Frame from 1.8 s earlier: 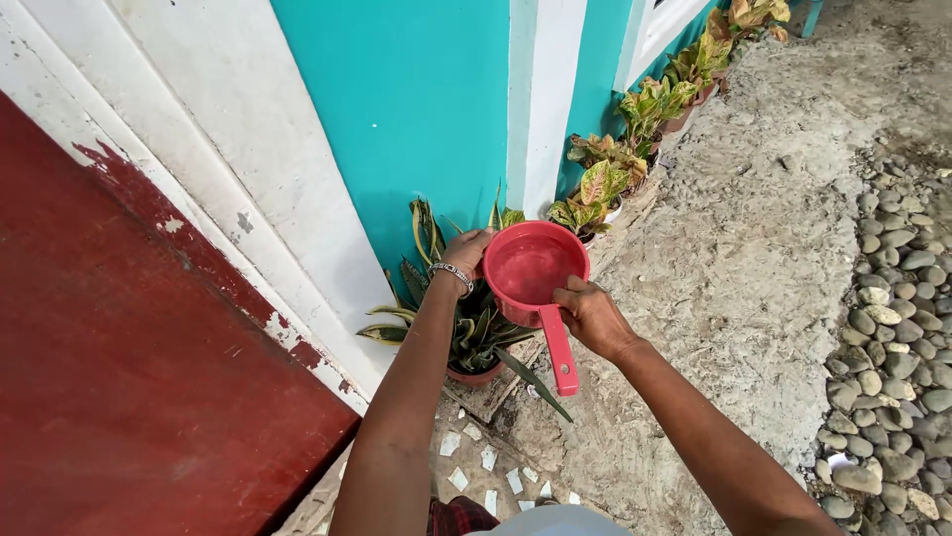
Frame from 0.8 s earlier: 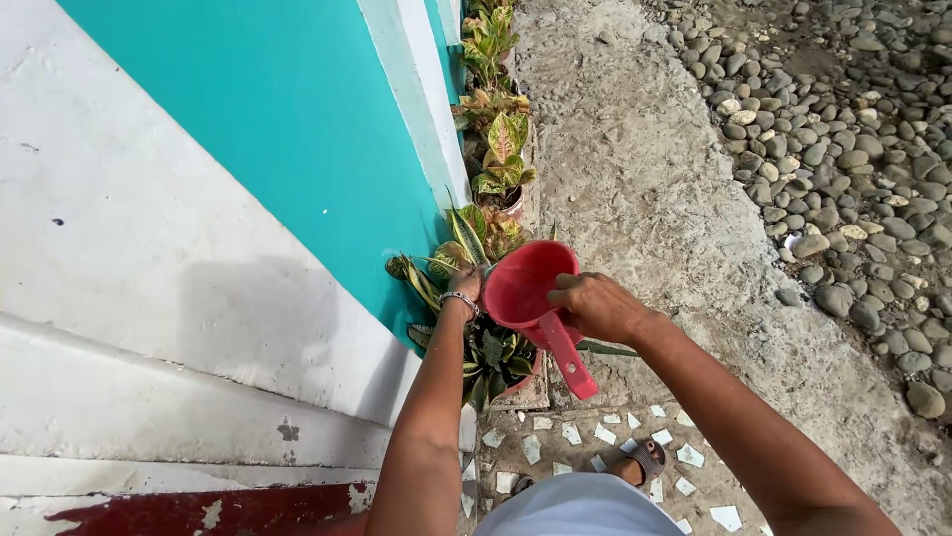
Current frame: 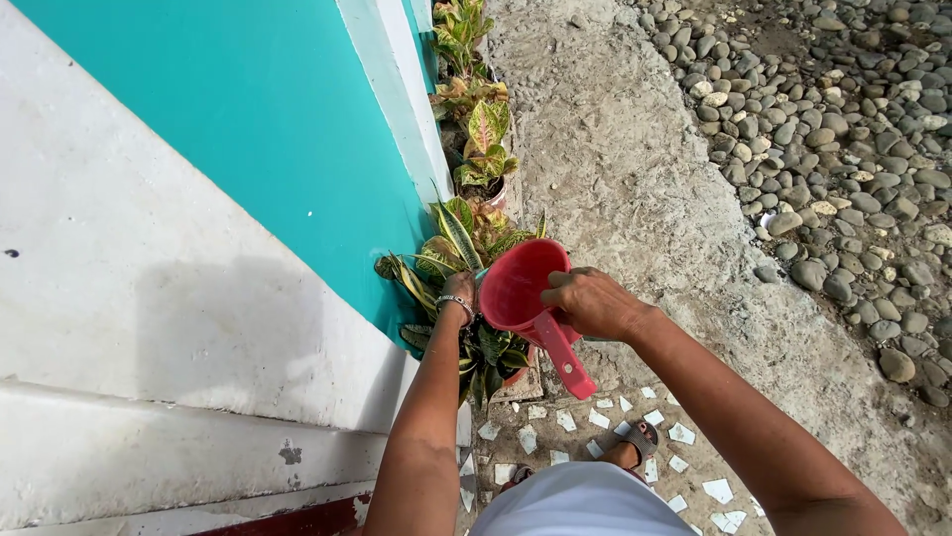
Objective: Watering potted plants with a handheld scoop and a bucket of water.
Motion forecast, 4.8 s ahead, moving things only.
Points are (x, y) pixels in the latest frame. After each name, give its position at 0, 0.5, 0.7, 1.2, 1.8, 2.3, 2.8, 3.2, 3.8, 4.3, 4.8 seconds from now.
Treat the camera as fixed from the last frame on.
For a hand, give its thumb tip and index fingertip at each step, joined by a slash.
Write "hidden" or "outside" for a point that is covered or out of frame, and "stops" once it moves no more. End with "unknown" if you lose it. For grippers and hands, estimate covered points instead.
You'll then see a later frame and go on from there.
red plastic water scoop: (528, 292) (534, 284) (534, 298) (557, 329) (550, 272) (529, 248) (521, 254) (523, 225) (510, 236) (525, 253) (520, 232)
left hand: (473, 264)/(484, 271) (479, 270)/(490, 282) (482, 269)/(488, 274) (457, 305)/(462, 318) (499, 251)/(507, 252) (480, 219)/(491, 229) (480, 231)/(492, 225) (454, 224)/(468, 231) (471, 221)/(476, 219) (475, 234)/(490, 240) (460, 232)/(466, 228)
right hand: (559, 321)/(553, 312) (558, 311)/(557, 305) (560, 322)/(557, 315) (590, 361)/(586, 348) (575, 302)/(571, 289) (553, 285)/(553, 274) (534, 273)/(536, 264) (548, 262)/(548, 248) (534, 261)/(533, 250) (537, 270)/(535, 262) (546, 262)/(543, 247)

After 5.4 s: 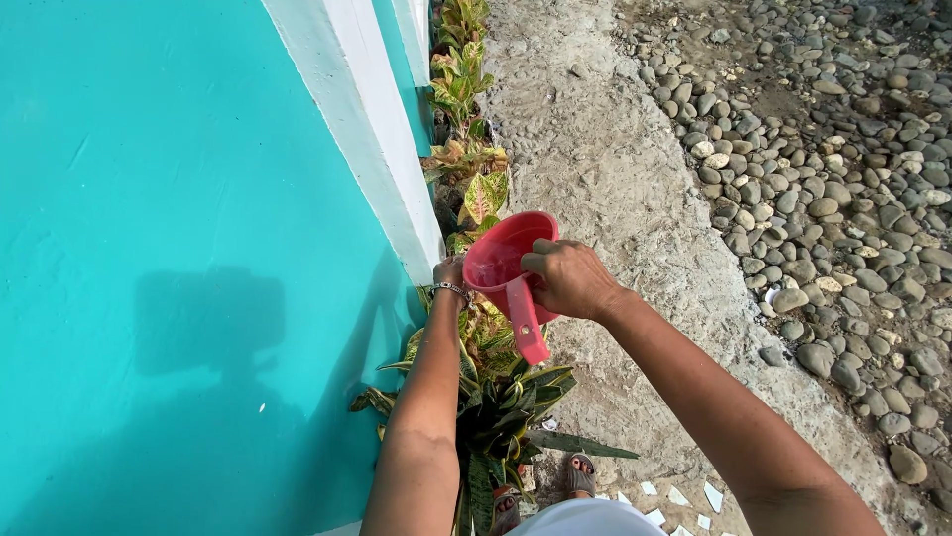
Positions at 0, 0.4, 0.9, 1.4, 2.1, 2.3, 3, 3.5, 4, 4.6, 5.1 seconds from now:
red plastic water scoop: (512, 264) (541, 284) (531, 381) (544, 406) (554, 401) (555, 395) (575, 382) (575, 375) (573, 387) (585, 385) (581, 366)
left hand: (460, 253)/(470, 251) (458, 249)/(473, 263) (500, 330)/(507, 347) (504, 356)/(518, 372) (511, 351)/(523, 358) (509, 359)/(523, 363) (518, 359)/(524, 370) (509, 337)/(514, 360) (507, 340)/(513, 353) (515, 352)/(521, 362) (518, 320)/(531, 326)
right hand: (534, 290)/(532, 278) (561, 320)/(558, 303) (562, 417)/(555, 406) (570, 445)/(564, 434) (574, 446)/(572, 433) (574, 443)/(576, 429) (592, 424)/(584, 411) (596, 414)/(590, 400) (575, 410)/(569, 400) (592, 412)/(588, 406) (597, 396)/(595, 380)

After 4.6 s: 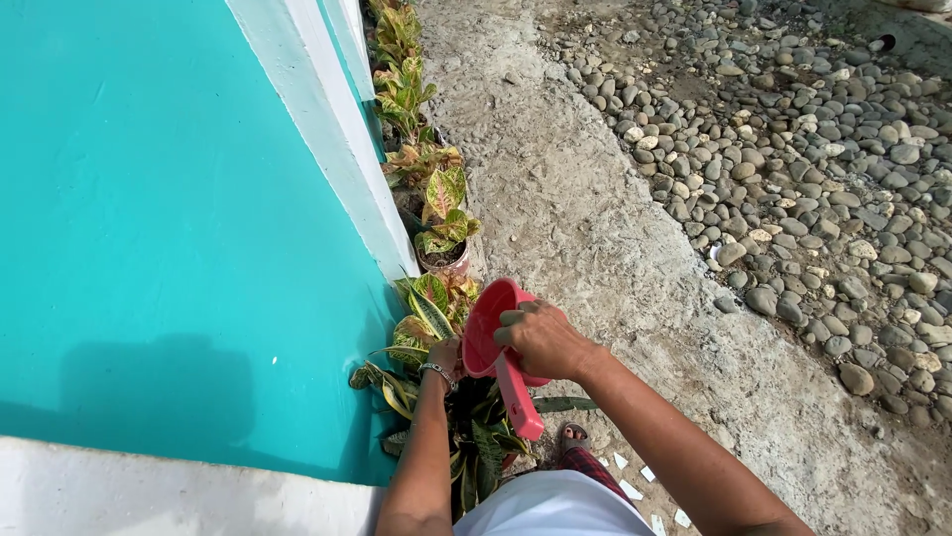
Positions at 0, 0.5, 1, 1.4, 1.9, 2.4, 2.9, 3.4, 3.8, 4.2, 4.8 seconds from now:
red plastic water scoop: (500, 332) (492, 317) (504, 309) (498, 306) (452, 317) (415, 334) (451, 339) (409, 305) (443, 247) (400, 260) (432, 273)
left hand: (460, 340)/(467, 347) (453, 309)/(467, 312) (457, 272)/(472, 271) (465, 283)/(470, 273) (418, 297)/(418, 284) (372, 325)/(368, 314) (412, 321)/(411, 306) (370, 297)/(367, 284) (403, 241)/(397, 222) (363, 256)/(355, 241) (400, 268)/(406, 257)
right hand: (511, 353)/(507, 348) (513, 338)/(506, 325) (500, 337)/(518, 321) (513, 325)/(504, 323) (449, 266)/(451, 283) (409, 250)/(407, 268) (444, 350)/(448, 345) (417, 222)/(403, 230) (445, 275)/(450, 268) (395, 293)/(404, 306) (451, 292)/(439, 273)

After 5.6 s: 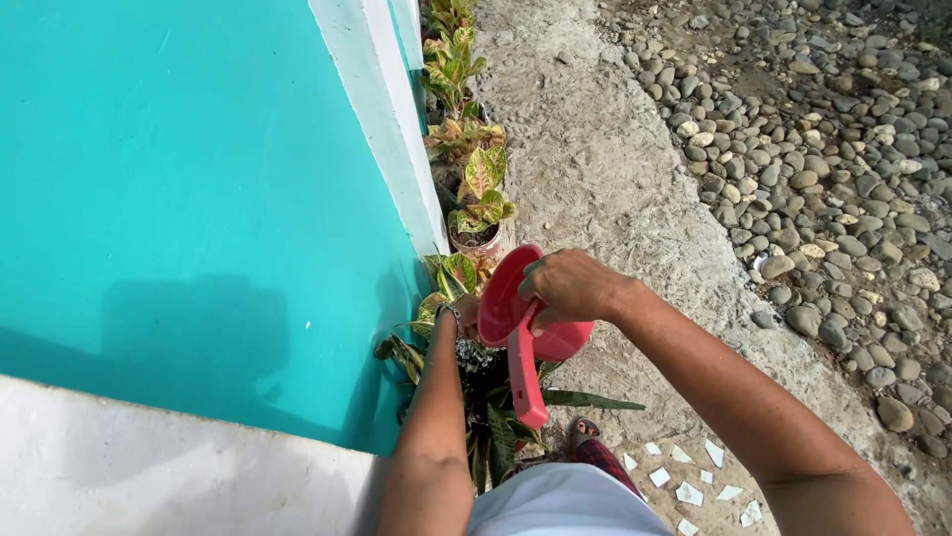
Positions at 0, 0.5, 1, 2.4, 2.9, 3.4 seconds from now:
red plastic water scoop: (527, 305) (510, 241) (542, 212) (457, 88) (473, 85) (482, 125)
left hand: (493, 295)/(494, 314) (458, 227)/(467, 232) (443, 230)/(453, 230) (441, 180)/(436, 178) (440, 194)/(430, 190) (438, 156)/(441, 160)
right hand: (537, 341)/(535, 311) (499, 264)/(517, 235) (552, 233)/(558, 207) (438, 122)/(445, 121) (455, 119)/(455, 111) (502, 151)/(498, 147)

